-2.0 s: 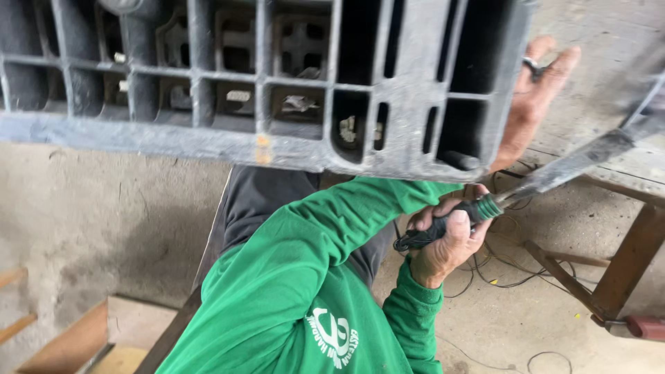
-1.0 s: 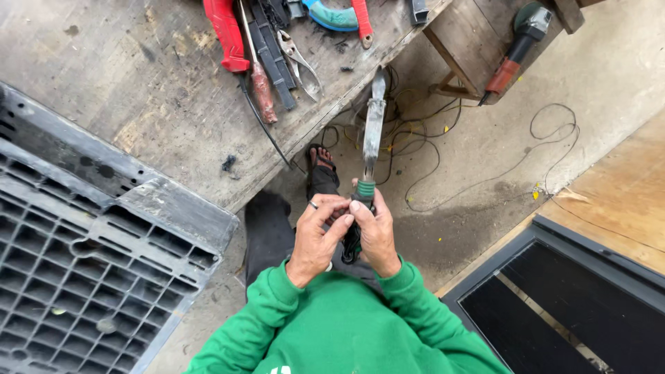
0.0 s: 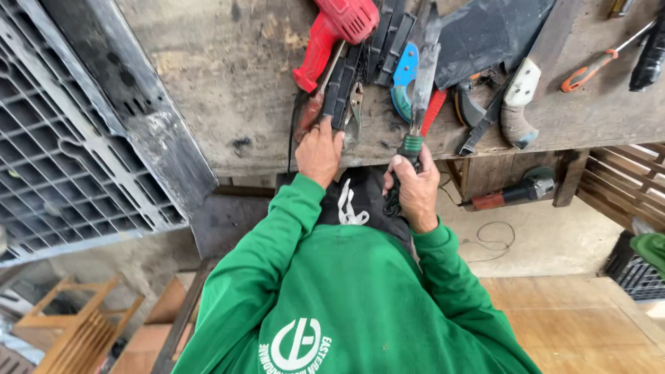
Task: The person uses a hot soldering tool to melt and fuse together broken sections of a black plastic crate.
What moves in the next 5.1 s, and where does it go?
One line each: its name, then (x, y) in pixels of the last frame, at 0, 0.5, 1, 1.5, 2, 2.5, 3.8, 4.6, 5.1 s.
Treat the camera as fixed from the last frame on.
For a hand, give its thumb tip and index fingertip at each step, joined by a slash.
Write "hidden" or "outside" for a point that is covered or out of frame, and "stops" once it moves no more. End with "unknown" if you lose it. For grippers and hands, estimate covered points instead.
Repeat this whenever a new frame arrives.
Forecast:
green-handled soldering iron: (418, 114) (441, 101) (437, 95) (454, 71) (450, 73) (419, 97) (103, 236) (67, 225) (130, 264)
flat black plastic strip: (343, 91) (328, 98) (351, 109) (381, 123) (349, 103) (357, 103) (214, 213) (183, 212) (167, 196)
left hand: (341, 136)/(329, 120) (328, 127)/(320, 118) (349, 132)/(350, 117) (393, 130)/(396, 127) (366, 104)/(367, 90) (355, 119)/(354, 106) (118, 272)/(128, 269) (48, 265)/(51, 258) (51, 254)/(33, 247)
right hand: (396, 159)/(400, 148) (422, 144)/(422, 139) (421, 138)/(420, 127) (435, 120)/(433, 98) (431, 117)/(430, 94) (390, 147)/(400, 118) (121, 276)/(124, 250) (77, 262)/(90, 238) (136, 293)/(137, 270)

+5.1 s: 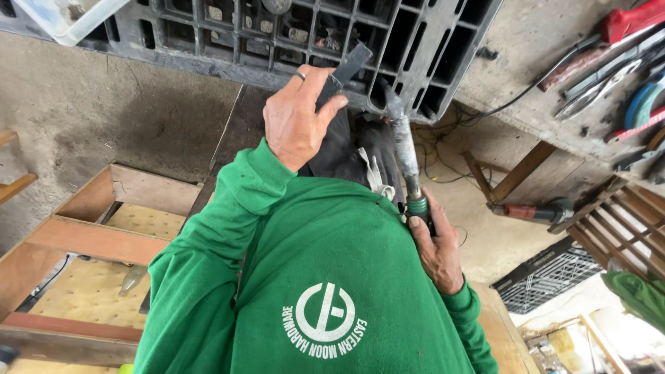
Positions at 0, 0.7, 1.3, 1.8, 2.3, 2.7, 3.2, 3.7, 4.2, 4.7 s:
green-handled soldering iron: (410, 175) (390, 177) (393, 181) (391, 187) (386, 188) (381, 182) (385, 183) (385, 184) (388, 184) (391, 183)
flat black plastic strip: (335, 81) (328, 82) (371, 47) (372, 43) (373, 55) (364, 45) (366, 45) (362, 44) stops
left hand: (343, 99)/(333, 70) (339, 97)/(330, 64) (360, 63)/(368, 18) (360, 56)/(369, 12) (362, 60)/(376, 13) (356, 55)/(362, 10) (356, 55)/(362, 13) (349, 53)/(359, 13) (347, 54)/(354, 18) (346, 54)/(350, 20)
right hand: (415, 217)/(424, 188) (400, 220)/(407, 190) (401, 222)/(407, 194) (398, 223)/(406, 193) (390, 223)/(403, 193) (386, 218)/(400, 188) (388, 219)/(402, 190) (389, 219)/(403, 188) (392, 219)/(406, 188) (397, 219)/(411, 187)

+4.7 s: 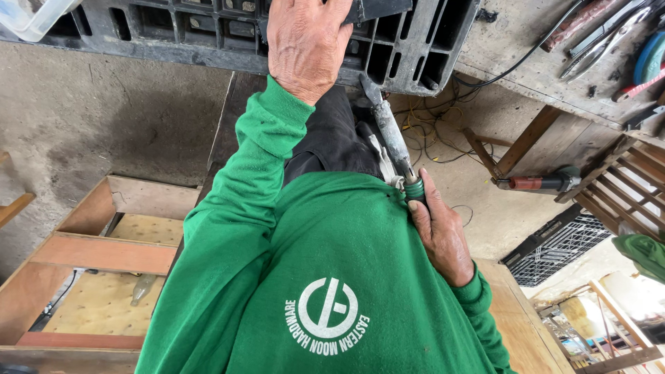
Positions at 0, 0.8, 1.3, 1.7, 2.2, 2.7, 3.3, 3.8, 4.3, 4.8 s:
green-handled soldering iron: (403, 164) (405, 162) (407, 158) (413, 164) (390, 168) (376, 180) (380, 182) (387, 182) (392, 183) (397, 178)
flat black plastic strip: (364, 9) (361, 6) (357, 6) (360, 7) (360, 21) (366, 36) (370, 38) stops
left hand: (347, 24)/outside (346, 21)/outside (345, 23)/outside (345, 23)/outside (352, 38)/outside (354, 52)/(376, 3) (359, 52)/(379, 5) (358, 47)/(378, 2) (361, 49)/(380, 0) (362, 51)/outside
right hand: (413, 203)/(425, 168) (419, 199)/(427, 162) (423, 196)/(431, 157) (426, 201)/(433, 165) (399, 208)/(411, 174) (378, 217)/(395, 189) (381, 217)/(398, 190) (387, 219)/(403, 192) (396, 225)/(408, 197) (404, 220)/(416, 188)

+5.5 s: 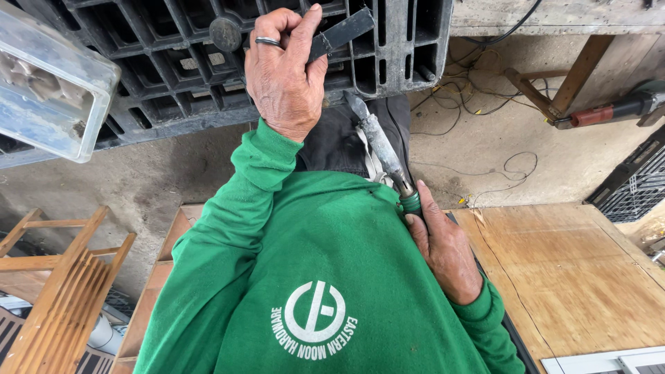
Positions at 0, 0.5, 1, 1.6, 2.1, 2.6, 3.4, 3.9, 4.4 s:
green-handled soldering iron: (396, 175) (402, 176) (444, 165) (476, 135) (459, 128) (433, 158) (423, 180) (420, 183) (429, 178)
flat black plastic strip: (327, 41) (328, 42) (317, 115) (313, 137) (323, 112) (318, 137) (316, 129) stops
left hand: (327, 58)/(318, 10) (330, 59)/(320, 9) (315, 113)/(306, 73) (321, 112)/(327, 105) (339, 105)/(348, 107) (325, 121)/(332, 123) (323, 118)/(339, 126) stops
right hand: (409, 219)/(422, 179) (418, 218)/(424, 184) (460, 207)/(460, 177) (489, 181)/(485, 144) (477, 178)/(470, 138) (456, 200)/(456, 163) (447, 224)/(450, 184) (440, 227)/(446, 184) (453, 224)/(456, 186)

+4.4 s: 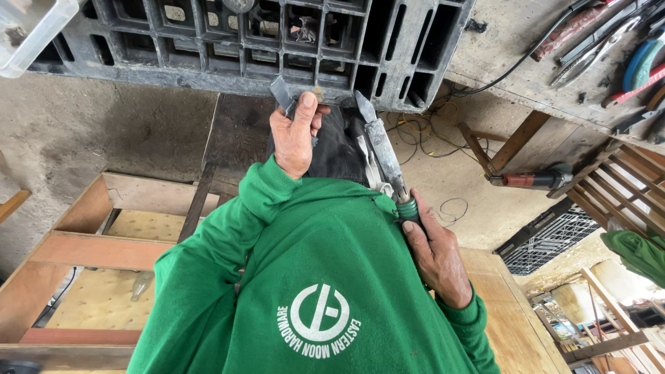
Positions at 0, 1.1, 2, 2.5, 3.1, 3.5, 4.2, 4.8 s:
green-handled soldering iron: (394, 178) (406, 139) (333, 175) (342, 172) (345, 169) (347, 168) (345, 165) (332, 168)
flat black plastic strip: (291, 107) (310, 134) (306, 125) (313, 131) (316, 126) (316, 126) (316, 127) (304, 132)
left hand: (308, 97)/(319, 109) (334, 139)/(333, 133) (300, 132)/(302, 134) (306, 136)/(310, 136) (310, 130)/(315, 136) (318, 134)/(315, 129) (315, 131)/(311, 133) (302, 138)/(306, 125)
right hand: (408, 224)/(416, 189) (392, 184)/(399, 149) (314, 199)/(325, 178) (326, 192)/(338, 176) (329, 190)/(342, 175) (328, 190)/(340, 175) (336, 190)/(342, 173) (330, 196)/(331, 176)

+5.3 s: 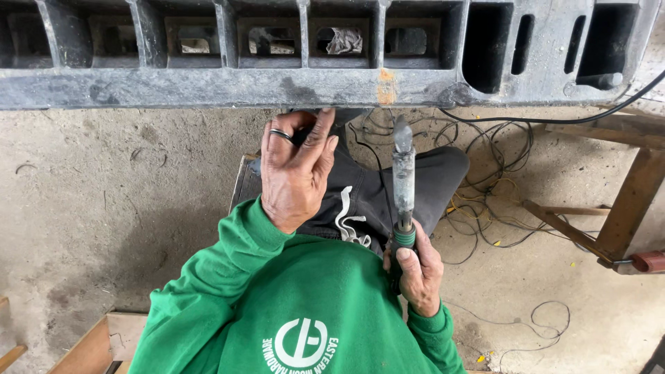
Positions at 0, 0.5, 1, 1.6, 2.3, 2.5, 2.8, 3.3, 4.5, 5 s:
green-handled soldering iron: (405, 208) (385, 200) (381, 194) (384, 192) (384, 199) (386, 200) (391, 193) (391, 194) (340, 198) (321, 204)
flat black plastic strip: (335, 118) hidden hidden hidden hidden hidden hidden hidden (279, 131) (268, 126)
left hand: (333, 141)/(332, 109) (333, 136)/(328, 122) (331, 137)/(328, 117) (330, 141)/(327, 126) (318, 146)/(318, 131) (309, 143)/(312, 128) (308, 145)/(309, 135) (309, 146)/(308, 136) (282, 142)/(279, 125) (265, 136)/(273, 127)
right hand: (401, 249)/(405, 216) (389, 240)/(402, 208) (386, 236)/(402, 204) (388, 233)/(403, 200) (393, 240)/(405, 206) (397, 239)/(408, 205) (402, 231)/(414, 199) (403, 233)/(414, 200) (344, 239)/(358, 204) (327, 247)/(342, 212)

